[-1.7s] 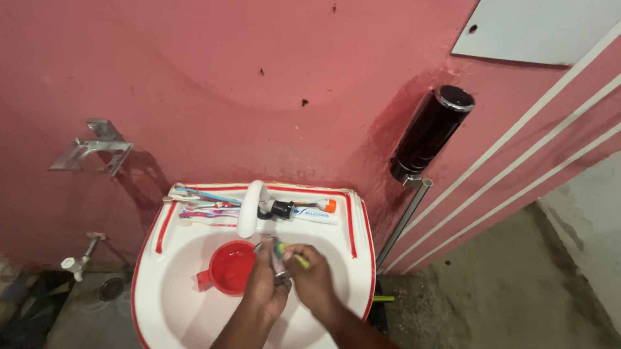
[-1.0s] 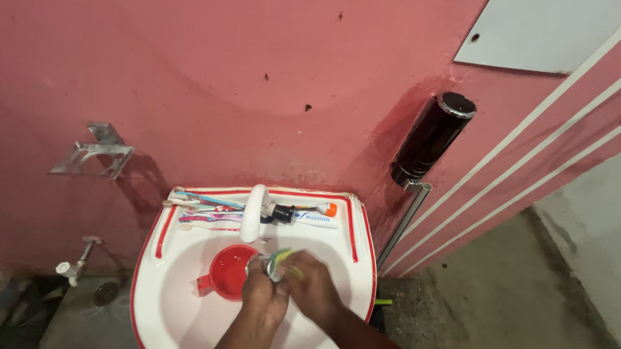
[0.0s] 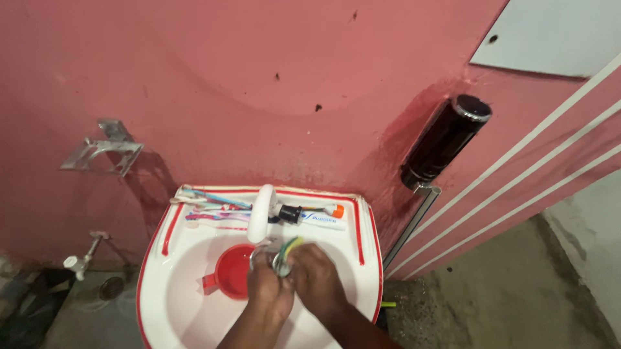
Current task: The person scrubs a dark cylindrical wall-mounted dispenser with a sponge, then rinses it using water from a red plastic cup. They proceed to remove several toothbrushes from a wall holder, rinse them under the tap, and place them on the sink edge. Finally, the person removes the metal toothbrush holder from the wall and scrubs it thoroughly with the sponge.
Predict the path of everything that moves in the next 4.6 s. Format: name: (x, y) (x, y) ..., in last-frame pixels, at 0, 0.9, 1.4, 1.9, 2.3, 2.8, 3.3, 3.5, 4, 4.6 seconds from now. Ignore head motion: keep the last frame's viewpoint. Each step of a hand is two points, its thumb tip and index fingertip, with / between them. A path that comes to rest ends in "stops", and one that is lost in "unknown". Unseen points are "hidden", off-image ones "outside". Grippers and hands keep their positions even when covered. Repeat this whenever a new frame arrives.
yellow and green sponge: (288, 250) (282, 254) (282, 240) (281, 256) (282, 252) (287, 251) (290, 249) (282, 259) (289, 265) (284, 261)
left hand: (259, 252)/(272, 245) (256, 244)/(271, 245) (255, 242)/(268, 243) (253, 246)/(269, 246) (252, 245)/(268, 244) (251, 243)/(268, 244) (255, 247)/(270, 245) (257, 250)/(273, 249) (256, 246)/(270, 246) (264, 248)/(287, 252)
right hand: (298, 266)/(291, 259) (287, 272)/(279, 268) (292, 260)/(284, 255) (285, 277)/(280, 273) (288, 270)/(283, 268) (289, 272)/(285, 265) (291, 270)/(290, 262) (283, 279)/(278, 274) (287, 278)/(286, 269) (286, 273)/(278, 266)

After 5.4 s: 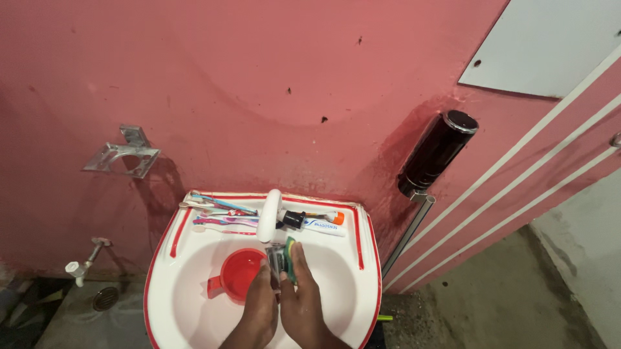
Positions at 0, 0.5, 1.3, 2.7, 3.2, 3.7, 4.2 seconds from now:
yellow and green sponge: (290, 258) (289, 258) (309, 262) (305, 270) (300, 258) (298, 262) (303, 264)
shiny metal toothbrush cup: (277, 265) (277, 264) (291, 264) (284, 272) (283, 268) (286, 271) (289, 270)
left hand: (263, 264)/(283, 269) (269, 260)/(286, 257) (290, 261)/(287, 261) (292, 280)/(288, 261) (275, 253)/(283, 267) (281, 258)/(287, 262) (297, 285)/(283, 265)
right hand: (285, 275)/(295, 245) (288, 272)/(293, 252) (316, 261)/(309, 252) (300, 261)/(294, 274) (299, 256)/(290, 264) (299, 249)/(288, 261) (305, 249)/(295, 266)

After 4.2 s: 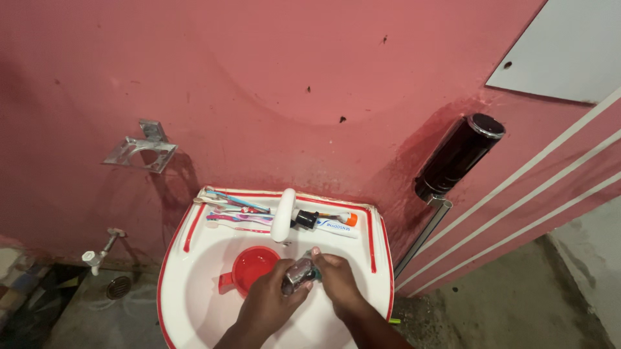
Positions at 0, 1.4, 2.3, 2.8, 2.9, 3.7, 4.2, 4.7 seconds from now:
shiny metal toothbrush cup: (299, 272) (305, 275) (300, 260) (293, 268) (294, 266) (298, 260) (291, 256) (295, 271)
left hand: (308, 288)/(294, 267) (314, 286)/(301, 267) (297, 250)/(290, 260) (303, 274)/(291, 270) (301, 258)/(291, 269) (288, 246)/(295, 263) (300, 249)/(291, 254) (303, 276)/(288, 271)
right hand: (316, 251)/(305, 267) (320, 252)/(308, 269) (319, 247)/(305, 256) (312, 248)/(300, 264) (313, 251)/(300, 264) (313, 248)/(307, 261) (312, 244)/(299, 254) (312, 253)/(299, 267)

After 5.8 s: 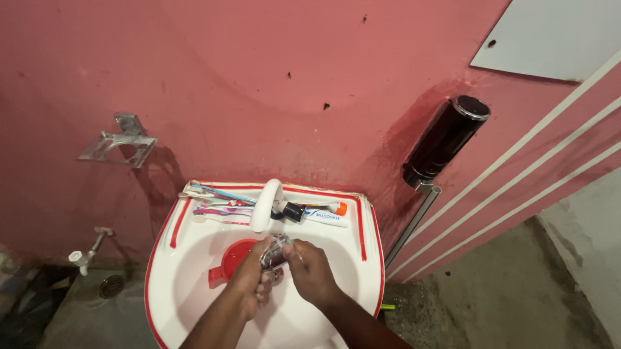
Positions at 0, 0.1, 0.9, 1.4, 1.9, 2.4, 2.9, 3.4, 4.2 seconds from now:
yellow and green sponge: (286, 244) (289, 242) (302, 256) (294, 248) (299, 257) (314, 240) (275, 252) (272, 276) hidden
shiny metal toothbrush cup: (274, 254) (280, 253) (284, 259) (281, 257) (281, 260) (267, 252) (258, 261) (265, 270) (269, 276)
left hand: (266, 238)/(276, 267) (271, 240)/(280, 257) (293, 269)/(274, 248) (267, 240)/(282, 274) (287, 253)/(274, 255) (247, 243)/(260, 264) (246, 245)/(260, 268) (254, 249)/(261, 267) (259, 254)/(266, 266)
right hand: (286, 247)/(285, 255) (291, 239)/(286, 255) (302, 241)/(291, 257) (294, 253)/(285, 259) (301, 242)/(285, 254) (327, 231)/(311, 233) (289, 278)/(272, 268) (270, 288)/(262, 288) (285, 304)/(272, 292)

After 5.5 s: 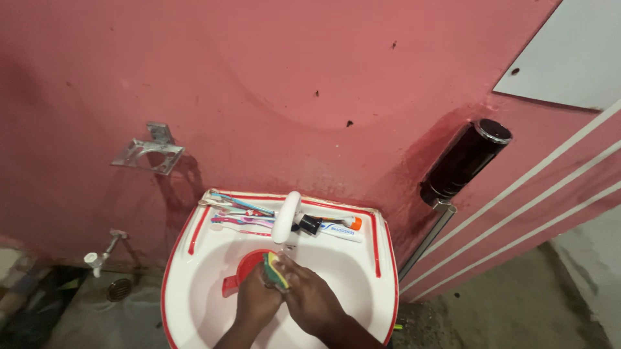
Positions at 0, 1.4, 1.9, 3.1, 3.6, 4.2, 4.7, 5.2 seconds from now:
yellow and green sponge: (276, 270) (285, 277) (286, 268) (277, 286) (279, 281) hidden hidden (282, 294)
shiny metal toothbrush cup: (271, 278) (275, 278) (278, 275) (279, 272) (277, 276) (287, 282) (281, 284) (273, 282)
left hand: (288, 283)/(276, 271) (295, 289)/(287, 271) (298, 290)/(289, 270) (260, 265)/(279, 269) (263, 264)/(279, 271) (275, 264)/(280, 275) (274, 268)/(274, 274) (266, 266)/(268, 267)
right hand: (290, 280)/(278, 268) (289, 283)/(286, 269) (298, 278)/(286, 261) (296, 305)/(278, 279) (295, 281)/(285, 276) (283, 315)/(281, 293) (298, 305)/(290, 301) (288, 309)/(265, 298)

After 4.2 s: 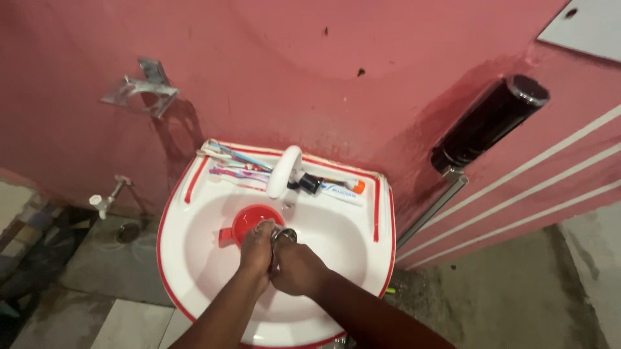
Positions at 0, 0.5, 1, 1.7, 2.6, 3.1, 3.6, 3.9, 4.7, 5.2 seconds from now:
yellow and green sponge: hidden hidden (274, 252) (200, 194) (118, 95) (110, 94) (130, 97) (132, 96) (124, 95) (119, 107)
shiny metal toothbrush cup: (281, 239) (275, 240) (267, 238) (173, 183) (138, 167) (120, 158) (122, 150) stops
left hand: (271, 220)/(275, 232) (268, 224)/(269, 230) (260, 222)/(263, 223) (151, 163)/(162, 173) (114, 121)/(133, 118) (115, 117)/(134, 121) (118, 116)/(131, 125) (119, 112)/(133, 119) (118, 113)/(129, 123) (119, 116)/(131, 124)
right hand: (275, 271)/(274, 250) (291, 262)/(283, 258) (279, 266)/(257, 254) (201, 207)/(200, 199) (106, 112)/(123, 96) (108, 114)/(117, 91) (122, 110)/(146, 95) (122, 115)/(144, 103) (123, 97)/(129, 99) (124, 111)/(125, 107)

